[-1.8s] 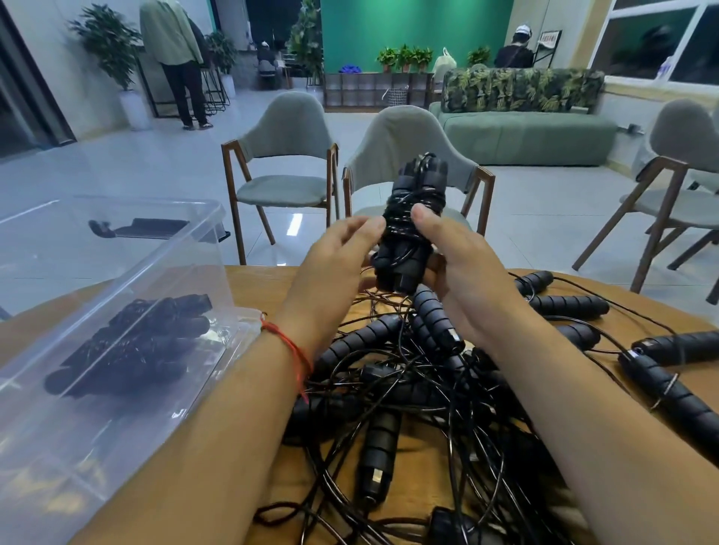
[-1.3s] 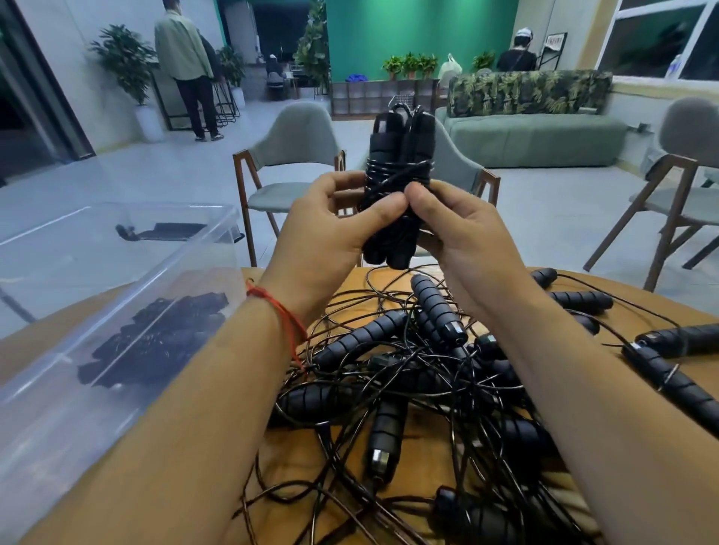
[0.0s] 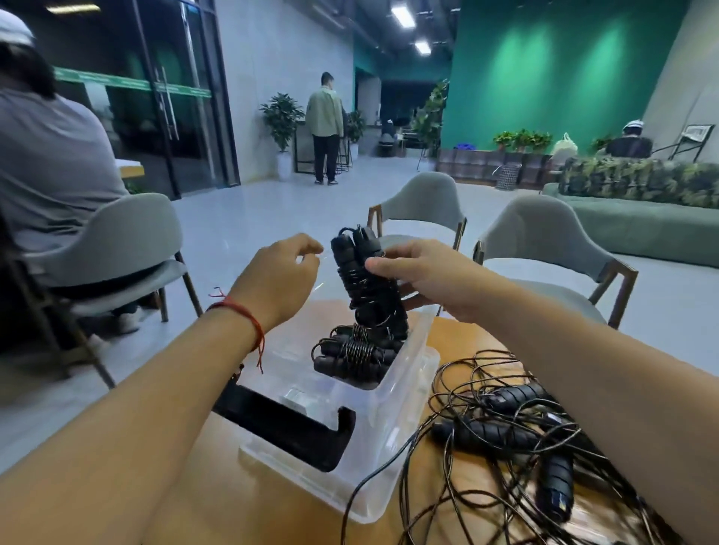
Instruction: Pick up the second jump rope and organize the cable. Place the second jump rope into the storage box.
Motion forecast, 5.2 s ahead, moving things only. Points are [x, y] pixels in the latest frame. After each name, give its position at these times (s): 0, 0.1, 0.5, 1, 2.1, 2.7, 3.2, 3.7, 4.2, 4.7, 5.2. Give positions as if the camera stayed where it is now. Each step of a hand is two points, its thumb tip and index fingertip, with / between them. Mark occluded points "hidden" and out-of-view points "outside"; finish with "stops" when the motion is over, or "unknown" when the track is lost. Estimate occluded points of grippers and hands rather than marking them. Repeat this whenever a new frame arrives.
bundled black jump rope: [368, 281] [365, 297] [358, 381] [349, 382] [345, 379] [344, 378] [359, 371] stops
black jump rope with foam handles: [599, 388] [599, 388] [599, 388] [599, 388] [599, 388] [599, 388] [599, 388] [599, 388] [599, 388] [605, 404] [701, 410]
left hand: [309, 255]/[323, 251] [304, 263]/[310, 258] [303, 267]/[304, 260] [309, 278]/[307, 263] [307, 286]/[308, 263] [303, 290]/[307, 266] [362, 286]/[369, 250] [574, 357]/[570, 350] [568, 430]/[567, 426] [570, 344]/[568, 345] outside/[716, 428]
right hand: [364, 263]/[368, 266] [351, 284]/[362, 274] [322, 382]/[347, 374] [319, 381]/[342, 363] [343, 390]/[341, 368] [349, 370]/[342, 350] [390, 309]/[383, 288] [658, 346]/[645, 331] [673, 433]/[660, 428] [665, 413]/[651, 407] [700, 344]/[702, 347]

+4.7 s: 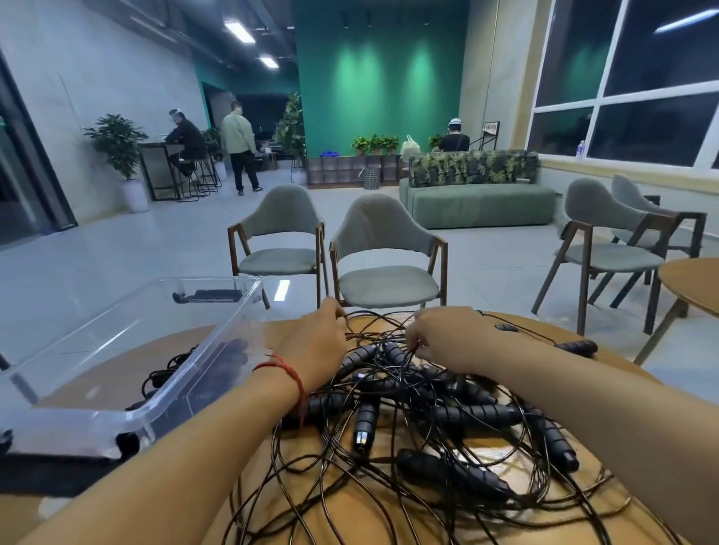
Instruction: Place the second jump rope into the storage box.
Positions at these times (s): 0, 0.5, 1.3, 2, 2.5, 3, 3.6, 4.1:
black jump rope with foam handles: [397, 354] [435, 338] [353, 304] [292, 305] [377, 300] [243, 255] [323, 310] [292, 277]
left hand: [342, 317]/[344, 318] [408, 341]/[407, 349] [401, 286]/[383, 249] [306, 255]/[306, 261] [390, 241]/[404, 244] [227, 202]/[224, 203] [354, 269]/[358, 255] [270, 218]/[267, 216]
right hand: [415, 348]/[409, 346] [404, 294]/[409, 296] [387, 235]/[384, 229] [434, 231]/[440, 258] [387, 263]/[392, 279] [476, 277]/[495, 299] [408, 249]/[426, 266] [475, 210]/[474, 264]

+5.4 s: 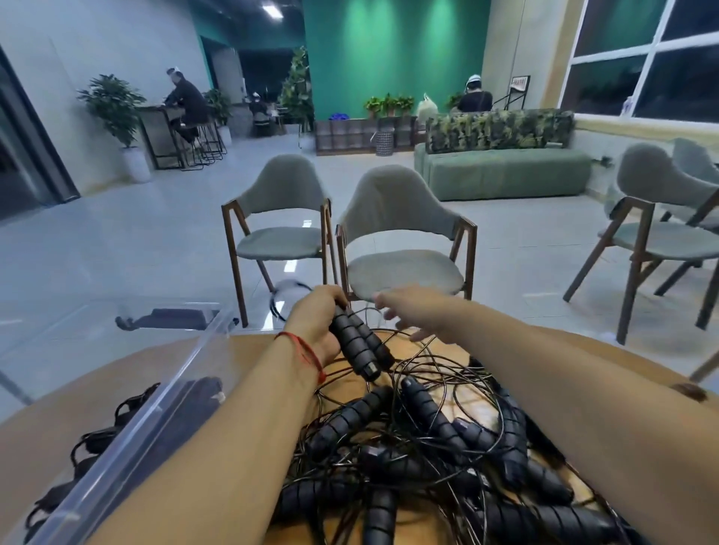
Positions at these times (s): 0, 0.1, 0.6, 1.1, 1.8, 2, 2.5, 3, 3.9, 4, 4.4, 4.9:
black jump rope with foam handles: [359, 342] [358, 343] [357, 371] [353, 377] [359, 384] [404, 333] [434, 327] [430, 330] [427, 338] [417, 342] [401, 341] [394, 352]
left hand: [348, 306]/[342, 300] [350, 308]/[346, 301] [362, 319]/[373, 300] [332, 318]/[364, 320] [324, 320]/[345, 325] [333, 314]/[356, 342] [404, 364]/[404, 366] [412, 375]/[411, 372] [397, 355]/[393, 341] [389, 359]/[374, 318] [386, 373]/[381, 322] [385, 390]/[379, 338]
right hand: [377, 297]/[376, 306] [380, 294]/[377, 308] [363, 299]/[340, 322] [330, 388]/[340, 369] [337, 389]/[345, 386] [391, 326]/[382, 330] [405, 321]/[414, 318] [409, 324]/[410, 320] [408, 320]/[414, 319] [399, 327]/[403, 325] [391, 324]/[384, 323] [424, 310]/[406, 321]

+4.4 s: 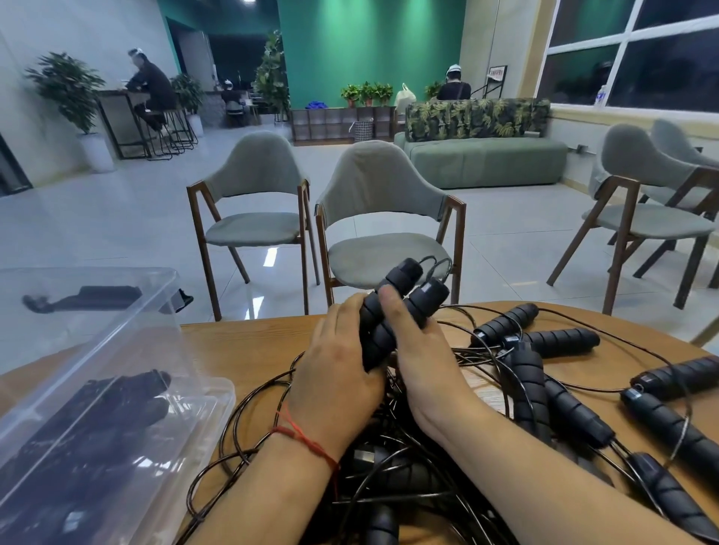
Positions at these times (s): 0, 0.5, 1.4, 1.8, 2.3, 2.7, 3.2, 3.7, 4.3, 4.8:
black jump rope with foam handles: [395, 317] [387, 331] [385, 332] [349, 322] [287, 303] [276, 312] [266, 313] [323, 316] [382, 350] [394, 358]
left hand: [379, 357]/[371, 295] [377, 378]/[368, 315] [385, 371]/[365, 325] [348, 352]/[334, 323] [333, 323]/[329, 293] [309, 313]/[312, 288] [296, 300]/[290, 304] [337, 292]/[332, 303] [371, 331]/[373, 352] [372, 347]/[379, 297]
right hand: [385, 294]/[375, 296] [424, 278]/[402, 291] [422, 276]/[398, 299] [396, 264]/[385, 302] [380, 253]/[391, 301] [340, 324]/[337, 345] [396, 316]/[417, 321] [381, 284]/[408, 289] [344, 306]/[367, 306] [384, 311]/[397, 313]

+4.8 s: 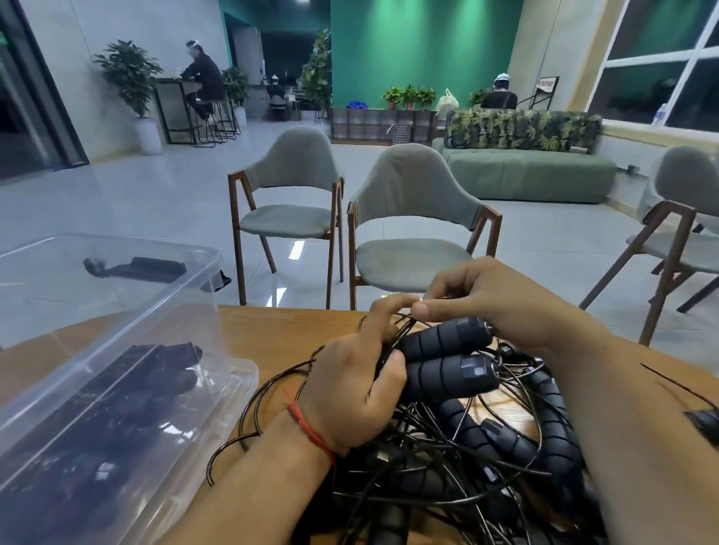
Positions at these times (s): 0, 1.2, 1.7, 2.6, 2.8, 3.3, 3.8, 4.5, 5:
black jump rope with foam handles: [421, 362] [314, 305] [358, 314] [430, 376] [443, 392] [411, 326] [339, 288] [317, 289] [371, 305]
left hand: [401, 347]/[412, 299] [302, 312]/[337, 310] [330, 304]/[347, 307] [450, 401]/[416, 322] [461, 428]/[429, 327] [425, 351]/[387, 287] [326, 277]/[347, 287] [322, 277]/[318, 270] [355, 294]/[355, 271]
right hand: [416, 313]/[428, 317] [367, 344]/[399, 365] [374, 344]/[387, 346] [403, 346]/[425, 341] [411, 353]/[435, 350] [422, 336]/[411, 316] [377, 324]/[367, 340] [390, 306]/[401, 317] [387, 292]/[400, 307]

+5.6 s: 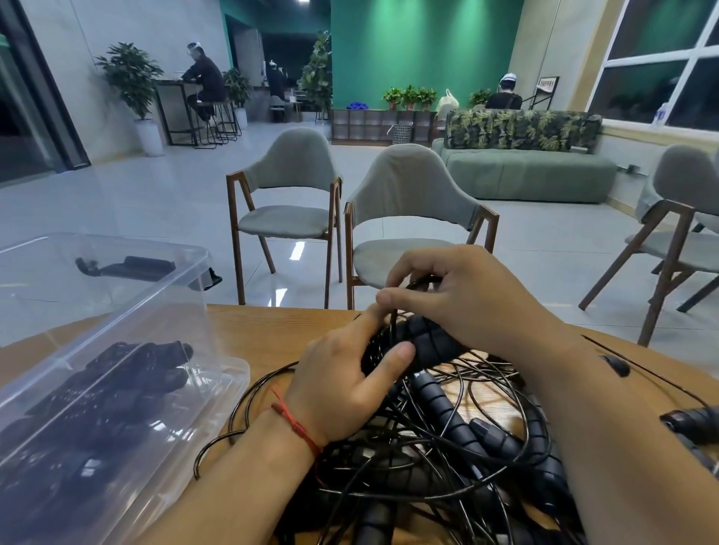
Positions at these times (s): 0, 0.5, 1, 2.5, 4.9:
black jump rope with foam handles: [407, 346] [423, 375] [356, 295] [331, 292] [401, 330]
left hand: [405, 343]/[404, 307] [399, 358]/[399, 291] [317, 290]/[338, 267] [337, 284]/[323, 284] [410, 350]/[399, 304]
right hand: [382, 292]/[396, 295] [398, 325]/[430, 342] [382, 291]/[372, 318] [372, 275]/[405, 304] [399, 310]/[391, 299]

